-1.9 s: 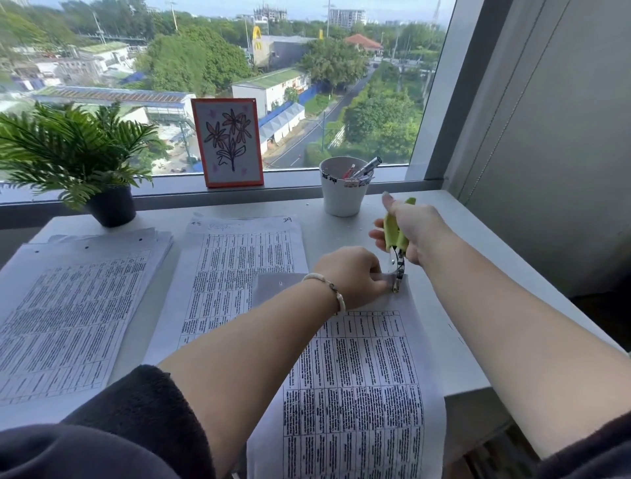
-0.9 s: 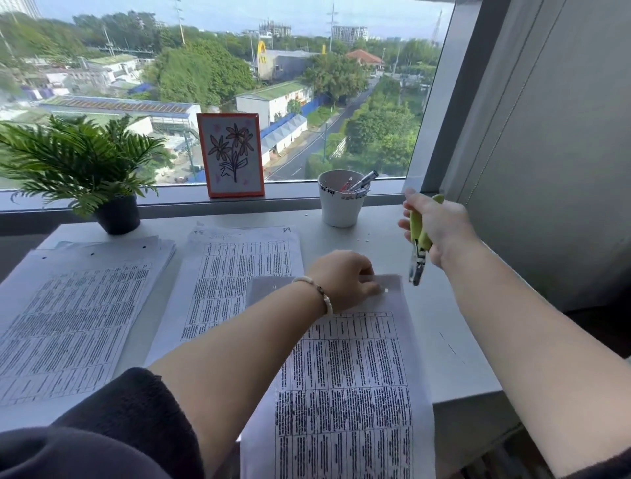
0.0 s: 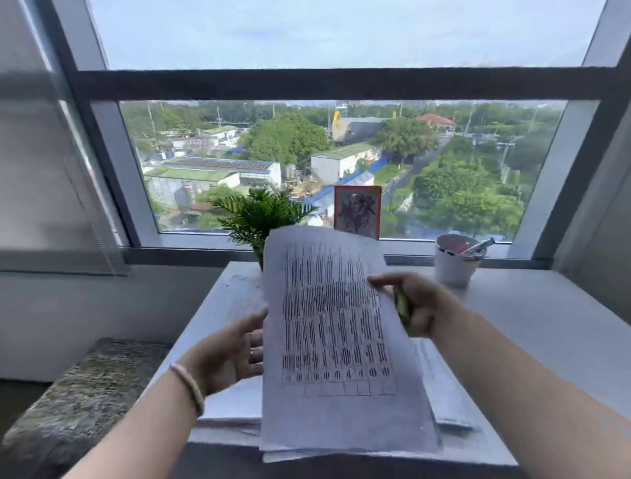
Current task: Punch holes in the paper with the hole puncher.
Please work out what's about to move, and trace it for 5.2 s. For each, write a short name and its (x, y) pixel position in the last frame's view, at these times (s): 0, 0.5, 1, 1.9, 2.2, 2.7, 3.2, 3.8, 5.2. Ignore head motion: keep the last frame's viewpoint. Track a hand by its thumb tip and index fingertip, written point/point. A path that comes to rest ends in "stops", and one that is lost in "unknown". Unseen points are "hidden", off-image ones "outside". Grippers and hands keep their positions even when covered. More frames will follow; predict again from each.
green-handled hole puncher: (402, 306) (328, 361) (293, 323) (470, 369) (422, 325) (451, 353) (470, 316) (469, 286) (543, 370)
printed paper sheets: (333, 331) (251, 350) (256, 345) (234, 338) stops
printed paper sheets marked 39: (442, 390) (442, 390) (442, 390) (442, 390) (436, 294) (443, 286) (493, 222) (558, 161) (532, 285)
left hand: (278, 312)/(285, 325) (199, 343)/(199, 341) (211, 335)/(197, 326) (343, 327)/(332, 324) (335, 327)/(336, 321) (346, 323)/(340, 319) (359, 314)/(341, 310) (350, 279)/(346, 272) (375, 293)/(370, 299)
right hand: (363, 291)/(357, 294) (298, 330)/(308, 330) (301, 322)/(309, 319) (395, 337)/(416, 339) (414, 330)/(411, 323) (414, 325)/(410, 316) (444, 310)/(422, 281) (438, 288)/(427, 261) (504, 360)/(479, 349)

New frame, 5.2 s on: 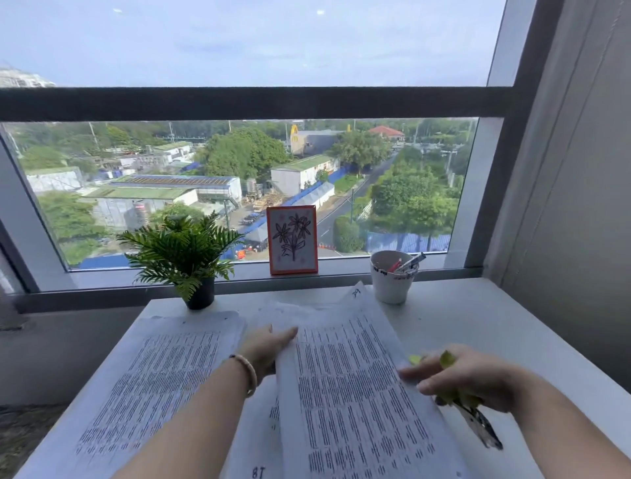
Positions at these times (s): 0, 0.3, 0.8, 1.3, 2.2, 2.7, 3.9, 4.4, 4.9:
green-handled hole puncher: (461, 403) (491, 329) (419, 284) (415, 298) (413, 336) (415, 335) (447, 333) (442, 334) (435, 337)
printed paper sheets marked 39: (355, 390) (417, 412) (462, 439) (464, 447) (451, 467) (451, 472) (466, 471) (466, 476) outside
left hand: (299, 328)/(295, 334) (368, 342)/(369, 350) (411, 358)/(412, 369) (412, 358)/(414, 369) (394, 361)/(391, 374) (402, 368)/(394, 388) (403, 371)/(398, 378) (432, 365)/(418, 355) (425, 364)/(405, 371)
right hand: (424, 397)/(402, 383) (463, 280)/(470, 289) (415, 242)/(415, 248) (398, 255)/(413, 262) (393, 281)/(403, 296) (396, 302)/(397, 307) (425, 292)/(426, 307) (423, 286)/(426, 298) (420, 290)/(424, 303)

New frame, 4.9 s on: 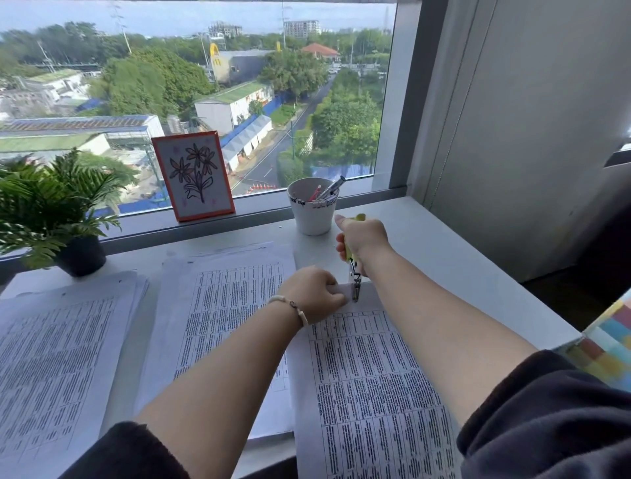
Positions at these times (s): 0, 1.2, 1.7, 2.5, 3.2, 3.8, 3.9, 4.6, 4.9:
green-handled hole puncher: (353, 263) (386, 256) (382, 268) (378, 260) (374, 261) (398, 299) (385, 313) (189, 346) (114, 359)
printed paper sheets marked 39: (373, 390) (367, 396) (361, 398) (365, 402) (331, 413) (283, 390) (245, 387) outside outside
left hand: (342, 292)/(324, 302) (341, 302)/(330, 296) (369, 293)/(361, 291) (368, 295)/(354, 301) (367, 297)/(350, 294) (297, 247)/(289, 249) (261, 235)/(255, 239) outside/(21, 379) outside
right hand: (335, 216)/(341, 229) (365, 209)/(367, 229) (363, 212)/(372, 229) (360, 215)/(354, 233) (365, 239)/(348, 234) (336, 287)/(356, 290) (323, 330)/(334, 305) outside (61, 340)/(76, 344)

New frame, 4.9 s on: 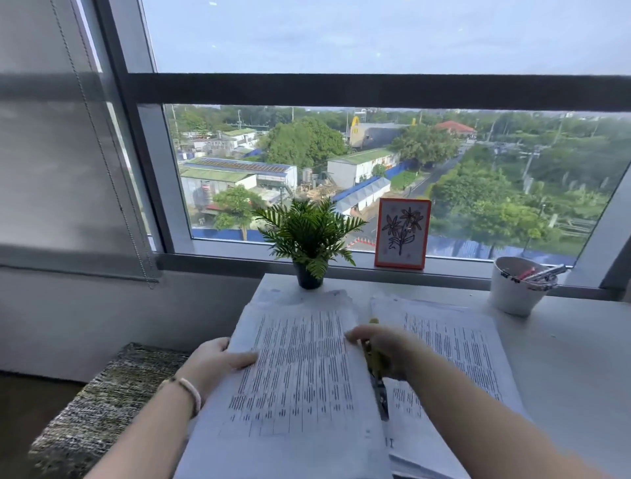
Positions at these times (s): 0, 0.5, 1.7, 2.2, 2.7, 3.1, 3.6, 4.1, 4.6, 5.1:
green-handled hole puncher: (376, 367) (346, 342) (495, 371) (512, 372) (498, 376) (541, 415) (570, 365) (572, 347) outside outside
printed paper sheets marked 39: (294, 380) (295, 363) (273, 355) stops
printed paper sheets marked 18: (454, 360) (454, 360) (454, 360) (460, 388) (457, 386) (458, 371) (479, 304) (488, 281) (552, 361) (615, 473)
left hand: (258, 358)/(252, 356) (271, 339)/(250, 315) (393, 386)/(390, 383) (396, 375)/(383, 352) (405, 372)/(396, 355) (407, 368)/(410, 376) (424, 320)/(420, 306) (442, 283)/(431, 280) (455, 298)/(454, 291) (473, 360)/(482, 368)
right hand: (344, 337)/(348, 344) (348, 342)/(357, 339) (491, 382)/(496, 375) (489, 386)/(512, 383) (488, 394)/(493, 376) (490, 384)/(499, 363) (518, 318)/(513, 316) (527, 306)/(527, 317) (603, 380)/(600, 382) outside

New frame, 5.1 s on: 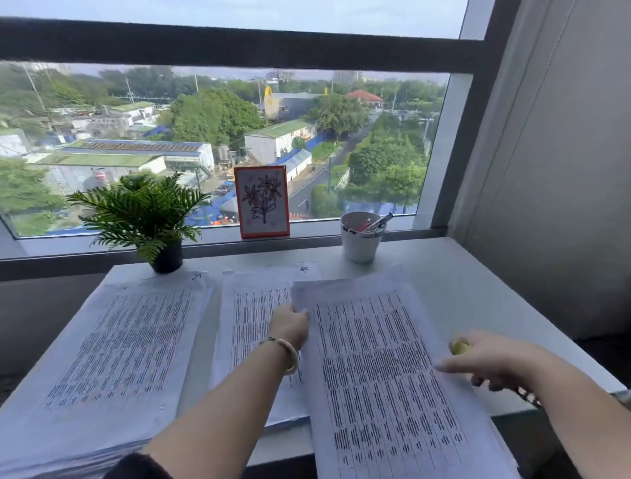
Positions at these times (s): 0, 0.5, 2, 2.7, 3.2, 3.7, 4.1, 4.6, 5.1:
green-handled hole puncher: (493, 375) (352, 257) (343, 274) (347, 297) (347, 295) (366, 290) (380, 292) (386, 297) (386, 303)
printed paper sheets marked 18: (380, 375) (383, 391) (377, 404) (384, 414) (382, 423) (383, 416) (386, 415) (389, 422) (397, 427)
left hand: (305, 310)/(311, 316) (315, 318)/(324, 326) (322, 324)/(327, 331) (340, 317)/(326, 333) (341, 316)/(327, 336) (333, 320)/(324, 334) (330, 317)/(323, 331) (361, 314)/(352, 291) (374, 325)/(361, 328)
right hand: (434, 367)/(452, 365) (354, 209)/(349, 224) (324, 231)/(334, 236) (331, 246)/(339, 260) (337, 251)/(341, 263) (360, 246)/(354, 264) (371, 249)/(378, 254) (368, 248)/(377, 260) (371, 256)/(379, 268)

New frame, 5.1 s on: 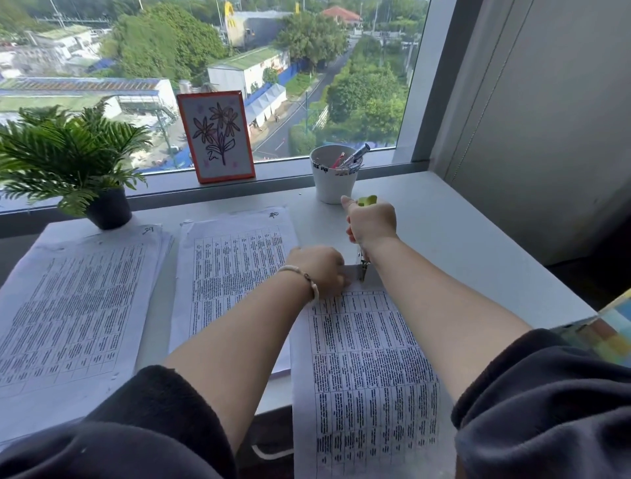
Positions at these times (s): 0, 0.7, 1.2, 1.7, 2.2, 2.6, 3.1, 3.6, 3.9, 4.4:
green-handled hole puncher: (362, 247) (360, 243) (366, 241) (382, 242) (382, 253) (381, 253) (380, 250) (407, 240) (406, 317) hidden
printed paper sheets marked 18: (373, 370) (370, 371) (365, 378) (348, 376) (351, 382) (351, 386) (350, 388) (319, 377) (300, 347) (150, 360)
left hand: (348, 271)/(335, 275) (351, 269)/(336, 275) (348, 280)/(331, 284) (339, 278)/(318, 283) (366, 274)/(363, 274) (370, 284)/(354, 291) (371, 285)/(353, 294) (350, 276)/(334, 282) (288, 233)/(280, 243) (26, 284)/(109, 276)
right hand: (344, 196)/(353, 209) (357, 190)/(367, 201) (355, 195)/(360, 206) (364, 192)/(367, 208) (361, 201)/(374, 215) (373, 201)/(383, 213) (363, 214)/(360, 226) (397, 185)/(386, 207) (345, 311)/(362, 312) (159, 272)/(198, 275)

